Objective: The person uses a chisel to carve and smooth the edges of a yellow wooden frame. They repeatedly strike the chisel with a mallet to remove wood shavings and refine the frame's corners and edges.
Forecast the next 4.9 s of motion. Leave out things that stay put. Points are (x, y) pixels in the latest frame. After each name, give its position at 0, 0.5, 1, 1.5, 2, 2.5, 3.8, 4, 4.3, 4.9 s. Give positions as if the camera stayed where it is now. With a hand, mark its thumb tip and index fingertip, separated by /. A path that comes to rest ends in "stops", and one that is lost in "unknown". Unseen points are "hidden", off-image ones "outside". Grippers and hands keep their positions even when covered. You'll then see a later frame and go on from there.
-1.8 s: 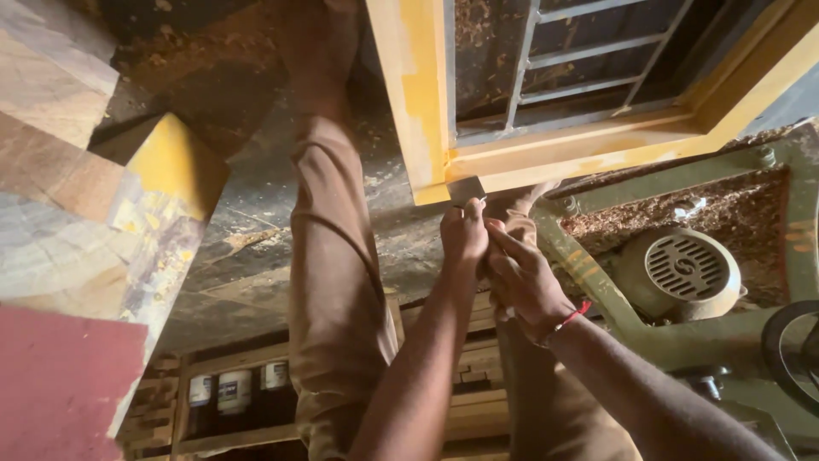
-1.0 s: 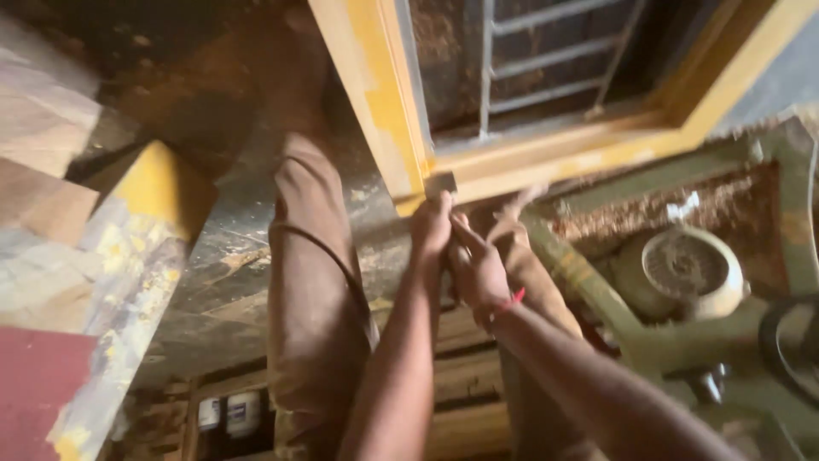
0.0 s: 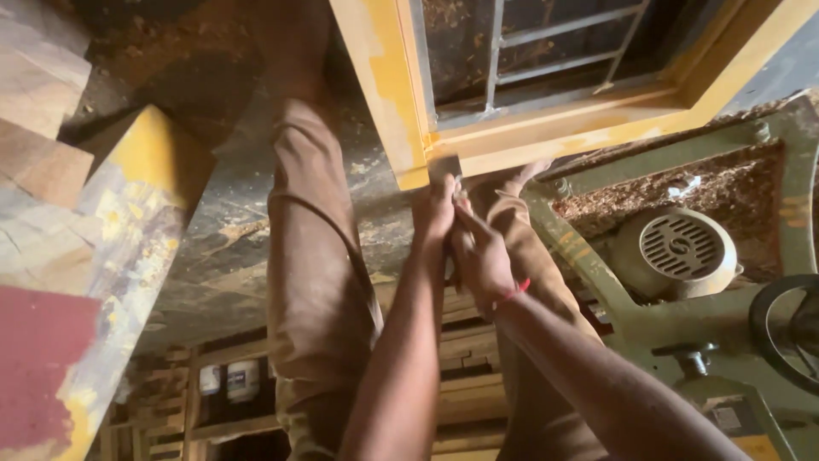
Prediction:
wide chisel with wooden handle: (450, 199) (462, 209) (449, 192) (455, 205) (444, 202) (448, 202) (495, 155) (505, 153) (502, 155) (495, 157)
left hand: (446, 179)/(455, 192) (461, 192)/(470, 201) (447, 181)/(458, 194) (456, 188)/(467, 199) (442, 173)/(453, 187) (444, 180)/(455, 195) (474, 162)/(490, 168) (473, 160)/(482, 165) (464, 159)/(477, 166) (460, 165)/(474, 171)
right hand: (456, 231)/(446, 207) (478, 253)/(472, 219) (456, 236)/(454, 203) (471, 251)/(468, 214) (454, 227)/(451, 191) (456, 233)/(452, 204) (528, 154)/(506, 141) (515, 151)/(501, 138) (512, 149)/(494, 138) (502, 152)/(487, 145)

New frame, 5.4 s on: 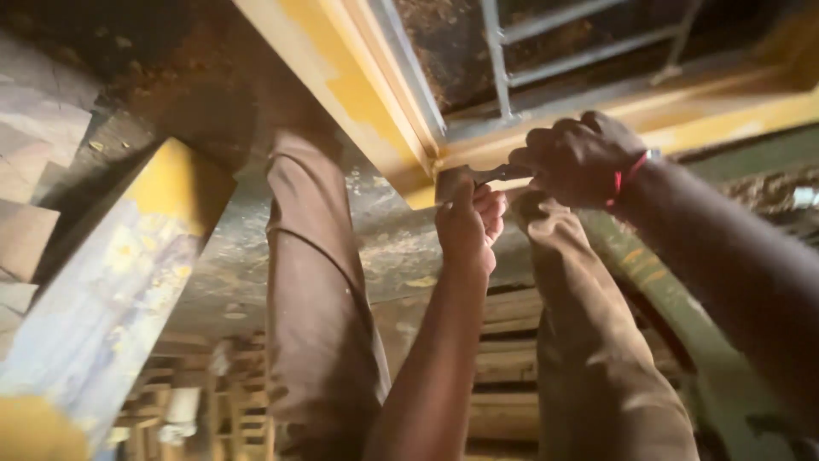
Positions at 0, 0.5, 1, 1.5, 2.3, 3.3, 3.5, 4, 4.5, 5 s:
wide chisel with wooden handle: (504, 173) (445, 254) (441, 256) (439, 249) (427, 236) (443, 246) (435, 248) (427, 234) (421, 247) (441, 238)
left hand: (473, 178)/(493, 191) (447, 238)/(444, 257) (452, 226)/(434, 235) (449, 216)/(439, 224) (434, 191)/(425, 214) (445, 208)/(434, 230) (436, 201)/(425, 219) (421, 200)/(409, 223) (422, 203)/(408, 223) (451, 196)/(434, 216)
right hand: (533, 190)/(517, 177) (452, 313)/(449, 262) (463, 284)/(453, 246) (465, 274)/(451, 238) (462, 262)/(454, 219) (478, 271)/(467, 232) (475, 266)/(464, 228) (471, 277)/(461, 232) (466, 272)/(457, 233) (466, 264)/(456, 223)

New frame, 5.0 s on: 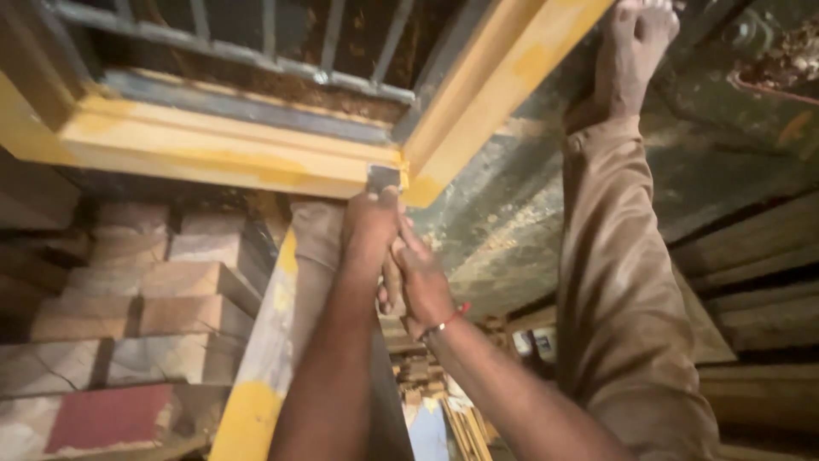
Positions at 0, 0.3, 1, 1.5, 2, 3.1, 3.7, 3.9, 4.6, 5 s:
wide chisel with wooden handle: (388, 233) (387, 242) (390, 238) (382, 225) (399, 225) (397, 227) (399, 206) (435, 113) (412, 87) (411, 118)
left hand: (389, 192)/(395, 212) (389, 203)/(391, 224) (395, 197)/(395, 218) (393, 184)/(388, 195) (401, 182)/(400, 202) (397, 183)/(407, 201) (370, 188)/(386, 180) (409, 217)/(384, 176) (310, 175)/(296, 166) (312, 169)/(303, 163)
right hand: (394, 252)/(395, 215) (391, 261)/(395, 223) (398, 259)/(402, 221) (395, 248)/(395, 206) (404, 245)/(404, 216) (387, 246)/(391, 214) (411, 247)/(419, 191) (470, 184)/(456, 128) (433, 88)/(415, 70) (420, 126)/(408, 98)

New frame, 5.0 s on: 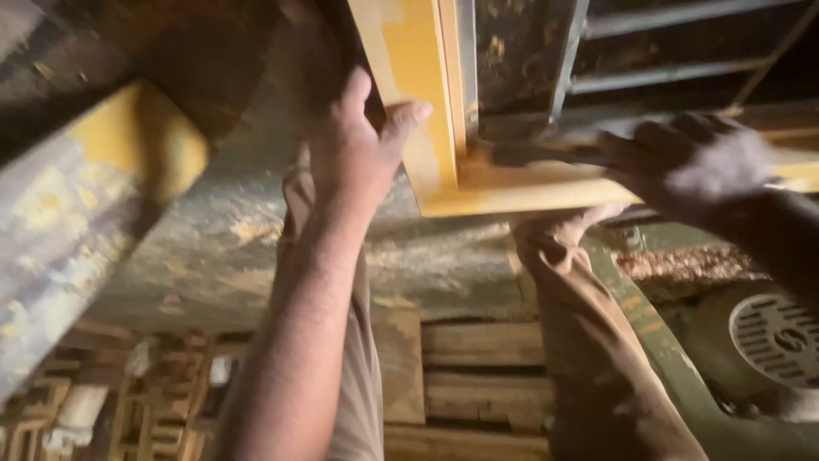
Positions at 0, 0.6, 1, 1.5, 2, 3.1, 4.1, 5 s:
wide chisel with wooden handle: (576, 155) (527, 172) (602, 133) (449, 223) (460, 231) (445, 219) (579, 196) (500, 122)
left hand: (420, 101)/(368, 69) (413, 108)/(387, 84) (417, 117)/(379, 83) (450, 258)/(435, 229) (486, 257)/(460, 232) (432, 255)/(435, 221) (614, 361)/(664, 338) (589, 113)/(549, 106)
right hand: (584, 171)/(593, 138) (549, 178)/(550, 140) (599, 196)/(587, 182) (457, 226)/(448, 228) (457, 218)/(452, 193) (453, 224)/(471, 193) (605, 225)/(588, 193) (516, 152)/(515, 135)

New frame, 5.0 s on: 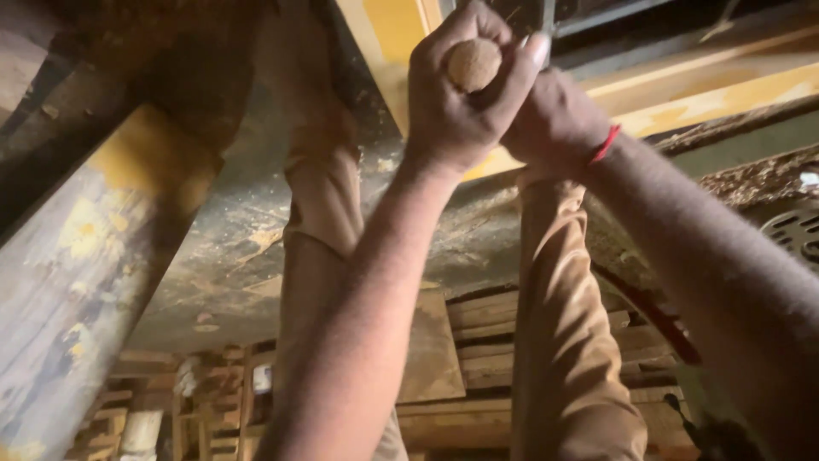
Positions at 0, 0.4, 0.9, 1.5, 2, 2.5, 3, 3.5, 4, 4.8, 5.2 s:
wide chisel with wooden handle: (473, 67) (502, 32) (558, 82) (608, 150) (514, 176) (509, 180) (508, 182) (495, 183) (518, 201) (489, 159) (488, 153)
left hand: (553, 30)/(512, 33) (567, 22)/(532, 18) (724, 175)/(685, 178) (467, 178)/(466, 122) (503, 176)/(520, 150) (508, 176)/(495, 148) (500, 186)/(503, 155) (486, 179)/(494, 156) (488, 214)/(490, 176) (502, 186)/(472, 153) (509, 172)/(482, 146)
right hand: (501, 103)/(497, 84) (510, 99)/(502, 77) (624, 63)/(601, 36) (618, 183)/(589, 163) (534, 188)/(512, 192) (541, 208)/(523, 173) (525, 212)/(512, 175) (499, 212)/(493, 174) (522, 252)/(506, 217) (494, 134)/(470, 152) (483, 125)/(463, 148)

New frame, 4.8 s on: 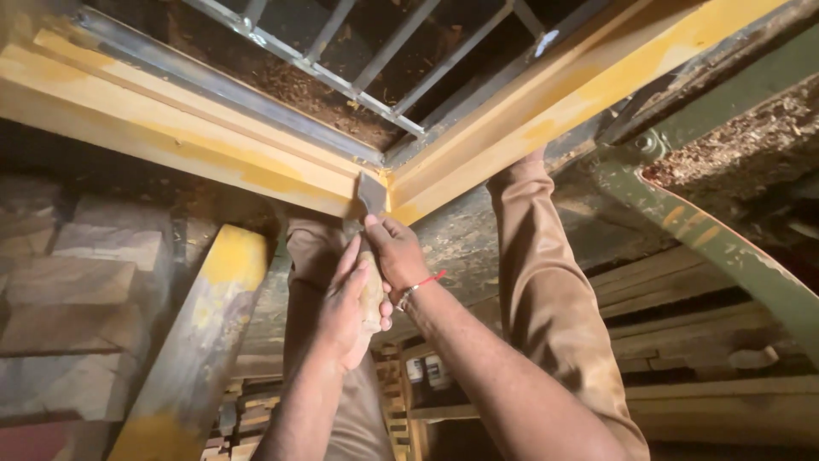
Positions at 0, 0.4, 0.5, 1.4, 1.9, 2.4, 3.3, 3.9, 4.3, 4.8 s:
wide chisel with wooden handle: (370, 237) (372, 230) (369, 232) (373, 221) (376, 223) (432, 230) (327, 194) (199, 130) (153, 118) (136, 117)
left hand: (364, 264)/(360, 234) (364, 253)/(365, 227) (361, 250)/(364, 224) (371, 252)/(372, 228) (370, 251)/(368, 226) (384, 245)/(367, 213) (88, 139)/outside (110, 133)/outside (112, 141)/outside (119, 140)/outside
right hand: (371, 216)/(362, 232) (368, 208)/(365, 226) (366, 208)/(363, 226) (372, 210)/(374, 222) (368, 202)/(372, 216) (430, 226)/(426, 223) (333, 205)/(305, 186) (231, 151)/(176, 123) (191, 139)/(126, 110) (173, 126)/(101, 92)

